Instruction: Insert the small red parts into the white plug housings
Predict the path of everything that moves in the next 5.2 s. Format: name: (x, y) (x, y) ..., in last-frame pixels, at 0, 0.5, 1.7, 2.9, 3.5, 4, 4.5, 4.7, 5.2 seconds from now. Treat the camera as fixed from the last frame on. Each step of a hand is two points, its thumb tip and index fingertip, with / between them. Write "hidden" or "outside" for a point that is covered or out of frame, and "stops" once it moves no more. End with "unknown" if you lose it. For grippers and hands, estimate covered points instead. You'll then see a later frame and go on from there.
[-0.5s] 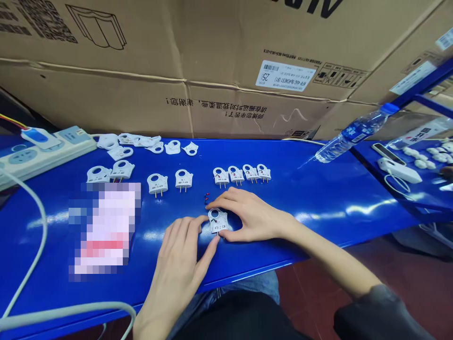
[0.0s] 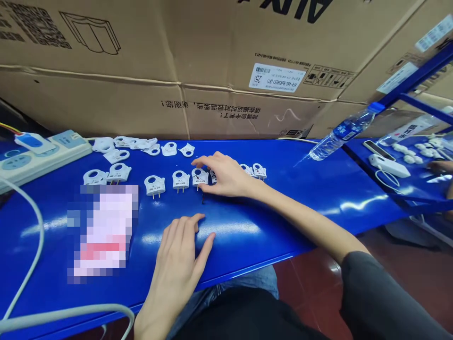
white plug housing: (180, 180) (180, 180) (205, 219) stops
left hand: (213, 232)/(206, 217) (210, 233)/(206, 217) (198, 230)/(202, 227) (195, 231)/(200, 226) (197, 229)/(194, 219) (200, 228)/(196, 216) (202, 229)/(197, 216) stops
right hand: (202, 184)/(193, 167) (186, 190)/(177, 166) (214, 199)/(200, 195) (211, 203)/(210, 203) (213, 203)/(205, 206) (210, 211)/(207, 210) (205, 217)/(202, 214) (204, 216)/(200, 215) (204, 217)/(199, 216)

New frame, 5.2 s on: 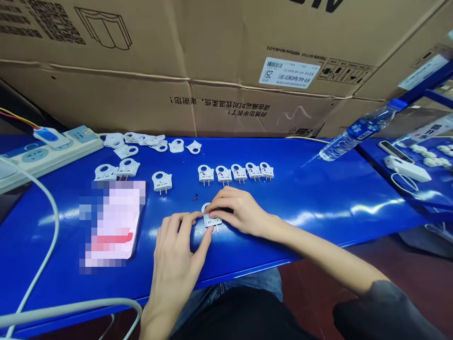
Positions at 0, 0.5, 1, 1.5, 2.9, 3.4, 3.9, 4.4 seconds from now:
white plug housing: (212, 217) (212, 218) (212, 217) (212, 219) hidden (182, 175) stops
white plug housing: (162, 181) (162, 181) (162, 181) (162, 181) (158, 182) (211, 216) stops
left hand: (210, 226)/(203, 215) (210, 226)/(202, 215) (210, 227)/(203, 219) (206, 226)/(202, 219) (200, 223)/(191, 217) (194, 225)/(193, 220) (204, 227)/(204, 223) (205, 228)/(205, 222)
right hand: (209, 214)/(204, 214) (212, 213)/(205, 214) (214, 216)/(204, 208) (216, 231)/(200, 207) (164, 193)/(149, 169) (214, 236)/(203, 207) (204, 190)/(195, 184) (200, 192)/(199, 194)

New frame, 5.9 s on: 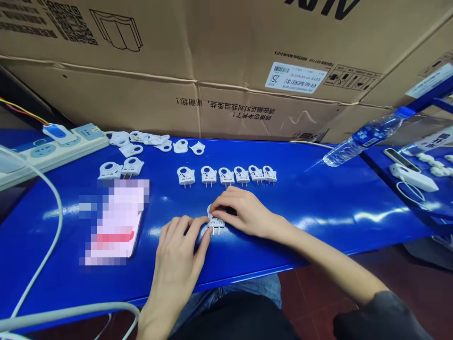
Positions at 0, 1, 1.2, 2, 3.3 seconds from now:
white plug housing: (216, 219) (216, 219) (216, 218) (215, 217) (160, 179)
left hand: (209, 229)/(210, 222) (209, 229)/(211, 222) (209, 229)/(210, 222) (208, 229)/(207, 224) (191, 238)/(200, 241)
right hand: (214, 213)/(211, 215) (212, 214)/(205, 209) (217, 209)/(207, 207) (216, 233)/(206, 205) (159, 188)/(150, 171)

